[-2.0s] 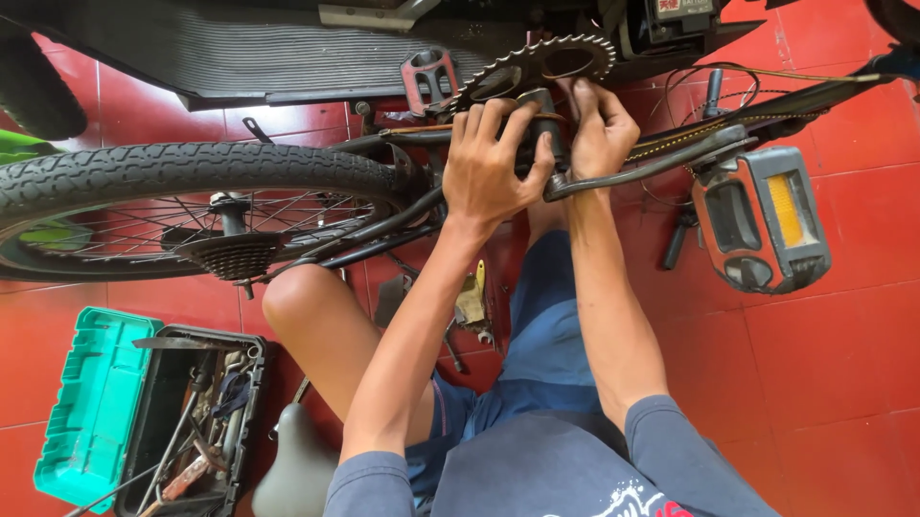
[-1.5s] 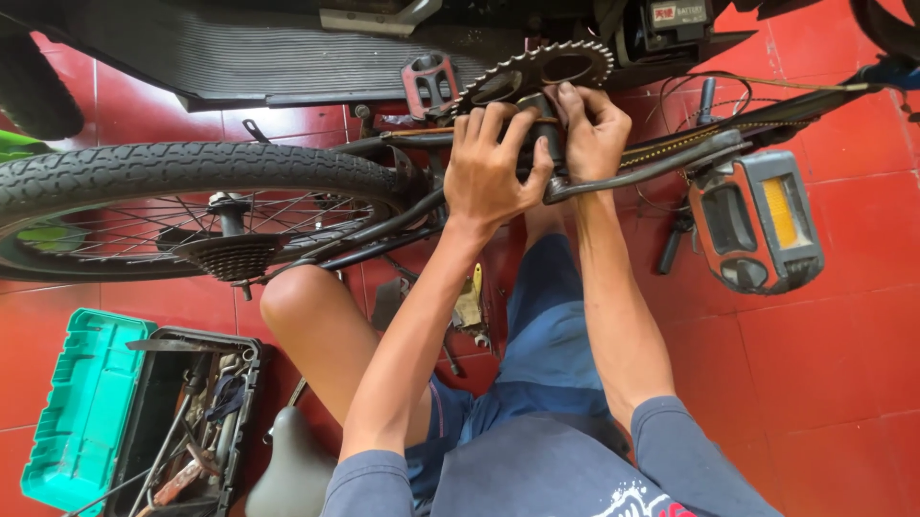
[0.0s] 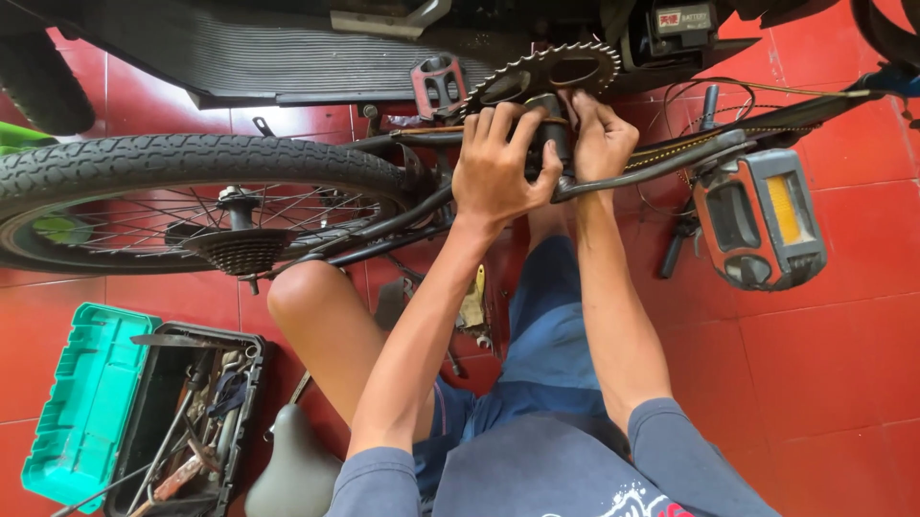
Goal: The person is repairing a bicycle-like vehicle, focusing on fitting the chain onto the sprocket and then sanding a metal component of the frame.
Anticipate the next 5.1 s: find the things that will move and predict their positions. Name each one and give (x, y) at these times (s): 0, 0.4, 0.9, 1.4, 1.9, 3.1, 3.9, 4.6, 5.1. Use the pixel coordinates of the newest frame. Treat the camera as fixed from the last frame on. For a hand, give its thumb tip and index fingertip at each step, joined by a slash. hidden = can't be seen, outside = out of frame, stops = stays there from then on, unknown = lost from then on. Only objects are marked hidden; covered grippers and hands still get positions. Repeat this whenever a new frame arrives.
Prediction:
toothed bicycle chainring with crank: (540, 83) (540, 83) (540, 83) (540, 83) (540, 83) (540, 83) (548, 72) stops
small dark reddish sandpaper piece: (566, 99) (554, 96) (573, 97) (554, 96) (559, 94) (623, 242) (569, 87) (572, 65) (567, 66)
left hand: (548, 145)/(542, 115) (551, 143)/(542, 112) (547, 146)/(541, 114) (548, 143)/(541, 111) (549, 145)/(541, 110) (506, 77)/(506, 59) (537, 73)/(536, 82) (533, 71)/(535, 71) (532, 70)/(537, 73)
right hand: (580, 98)/(574, 91) (567, 90)/(555, 88) (588, 91)/(579, 87) (566, 83)/(561, 85) (573, 80)/(564, 82) (640, 220)/(644, 220) (582, 92)/(559, 87) (576, 68)/(571, 56) (566, 68)/(565, 59)

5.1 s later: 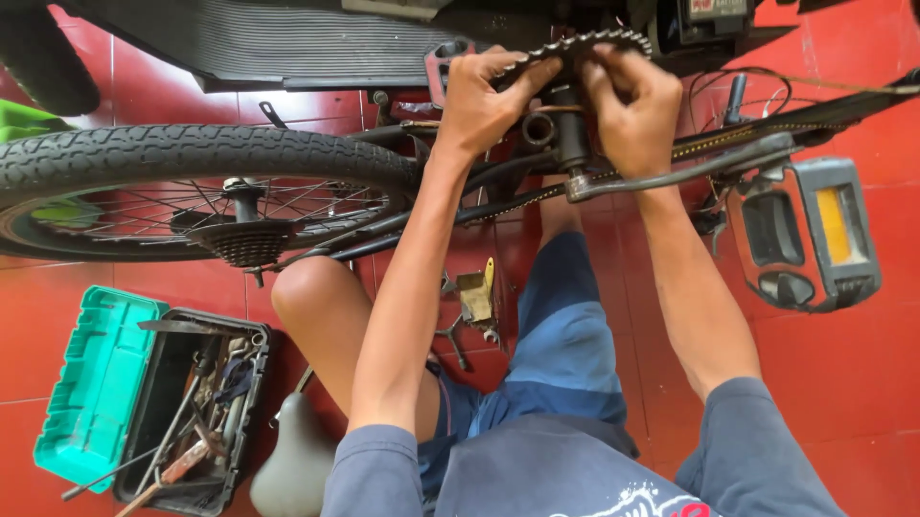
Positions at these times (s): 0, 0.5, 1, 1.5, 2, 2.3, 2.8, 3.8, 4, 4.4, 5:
small dark reddish sandpaper piece: (589, 60) (587, 73) (607, 58) (585, 66) (585, 66) (585, 66) (592, 80) (605, 108) (608, 104) (604, 118) (600, 98)
left hand: (552, 65)/(557, 68) (555, 65)/(534, 62) stops
right hand: (589, 62)/(588, 53) (598, 84)/(585, 70) (618, 73)/(611, 56) (612, 89)/(585, 60) (593, 101)/(576, 50) (616, 105)/(580, 60) (619, 121)/(578, 68) (622, 101)/(620, 103) (602, 109)/(628, 97) (607, 136)/(625, 98) (605, 99)/(610, 97)

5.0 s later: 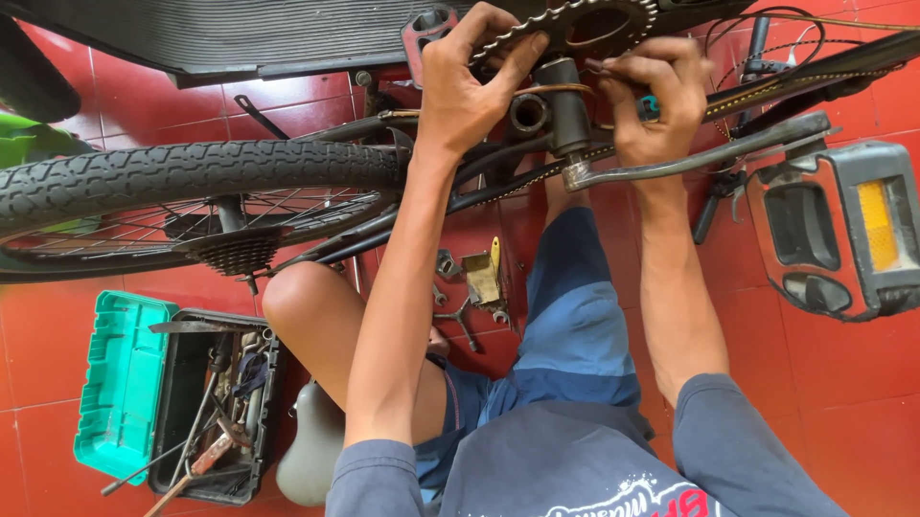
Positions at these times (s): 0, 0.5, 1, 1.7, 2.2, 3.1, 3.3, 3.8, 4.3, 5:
small dark reddish sandpaper piece: (598, 69) (585, 54) (583, 47) (580, 49) (582, 48) (586, 47) (591, 60) (582, 50) stops
left hand: (540, 40)/(517, 43) (543, 38)/(519, 40) (542, 38)/(521, 40) (542, 40)/(527, 42) (541, 36)/(517, 47) (577, 115)/(569, 76) (586, 75)/(577, 44) (564, 77)/(551, 63) (578, 25)/(571, 12) (572, 51)/(571, 47)
right hand: (603, 70)/(609, 68) (598, 45)/(592, 50) (591, 41)/(600, 48) (590, 43)/(600, 55) (641, 46)/(644, 50) (611, 43)/(620, 59) (601, 62)/(616, 66) (598, 46)/(602, 57) (596, 44)/(591, 52) (605, 34)/(599, 74)

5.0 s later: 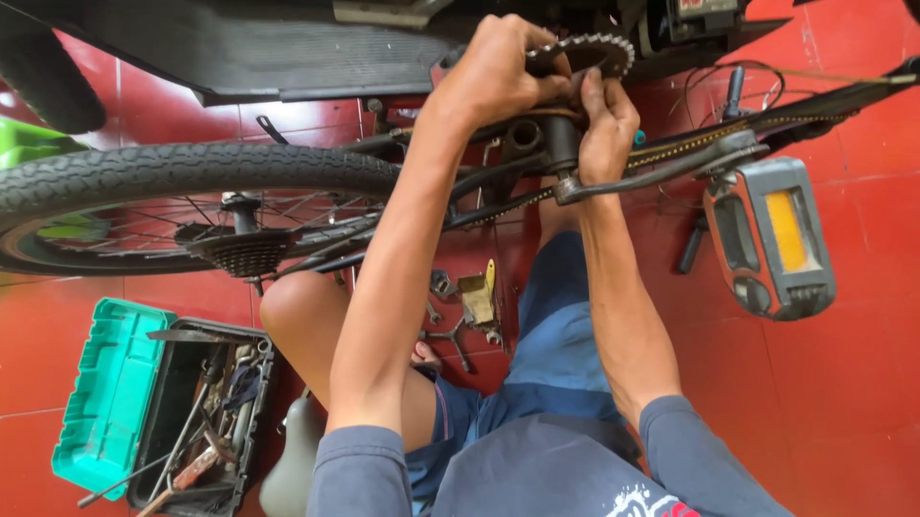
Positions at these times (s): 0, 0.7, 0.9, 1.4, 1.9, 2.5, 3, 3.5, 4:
right hand: (592, 76)/(587, 110) (587, 72)/(578, 108) (587, 82)/(573, 108) (581, 82)/(579, 113) (579, 82)/(579, 110) (581, 80)/(572, 107) (586, 80)/(572, 102) (602, 80)/(587, 88) (592, 76)/(575, 94)

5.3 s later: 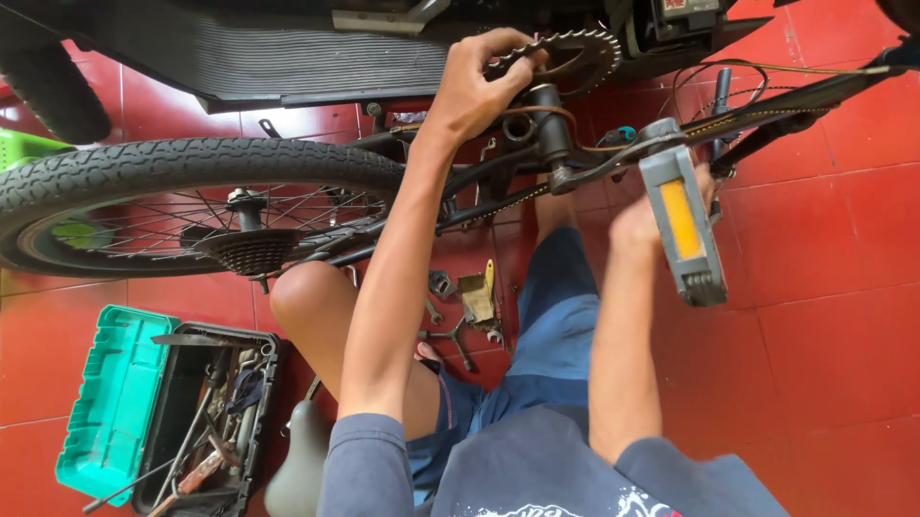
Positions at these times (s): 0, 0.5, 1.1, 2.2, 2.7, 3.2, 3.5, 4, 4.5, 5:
gray sandpaper sheet with yellow backing: (476, 297) (476, 297) (476, 297) hidden (474, 296) (471, 309) (471, 276) (545, 264) (579, 269) (663, 213)
left hand: (530, 62)/(544, 61) (528, 69)/(525, 65) (532, 65)/(518, 68) (476, 236)/(468, 224) (460, 310)/(468, 316) (460, 327)/(447, 336) (451, 271)/(457, 268) (536, 261)/(542, 239) (585, 253)/(576, 240) (627, 240)/(628, 219)
right hand: (637, 127)/(624, 93) (546, 76)/(599, 33) (568, 62)/(605, 55) (544, 227)/(549, 238) (476, 280)/(481, 273) (480, 326)/(489, 317) (498, 283)/(498, 274) (572, 278)/(569, 263) (594, 255)/(597, 246) (692, 182)/(686, 182)

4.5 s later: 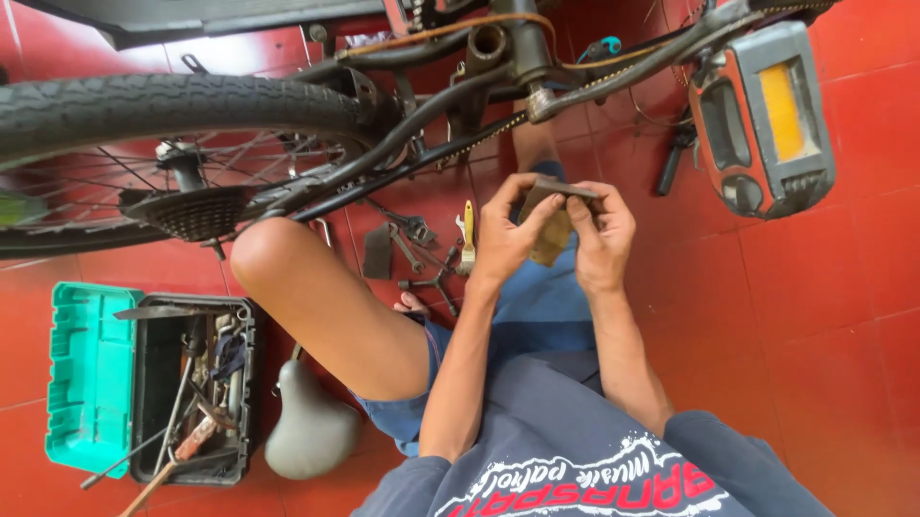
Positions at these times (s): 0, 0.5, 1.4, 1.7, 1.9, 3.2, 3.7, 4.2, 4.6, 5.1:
gray sandpaper sheet with yellow backing: (555, 215) (651, 146) (539, 26) (532, 26) (528, 26) (516, 11) (520, 31) (510, 36) (510, 38) (501, 31)
left hand: (561, 197)/(551, 182) (605, 182)/(606, 157) outside outside outside outside outside outside outside outside
right hand: (572, 197)/(574, 187) (678, 106)/(671, 106) outside outside outside outside outside outside outside outside

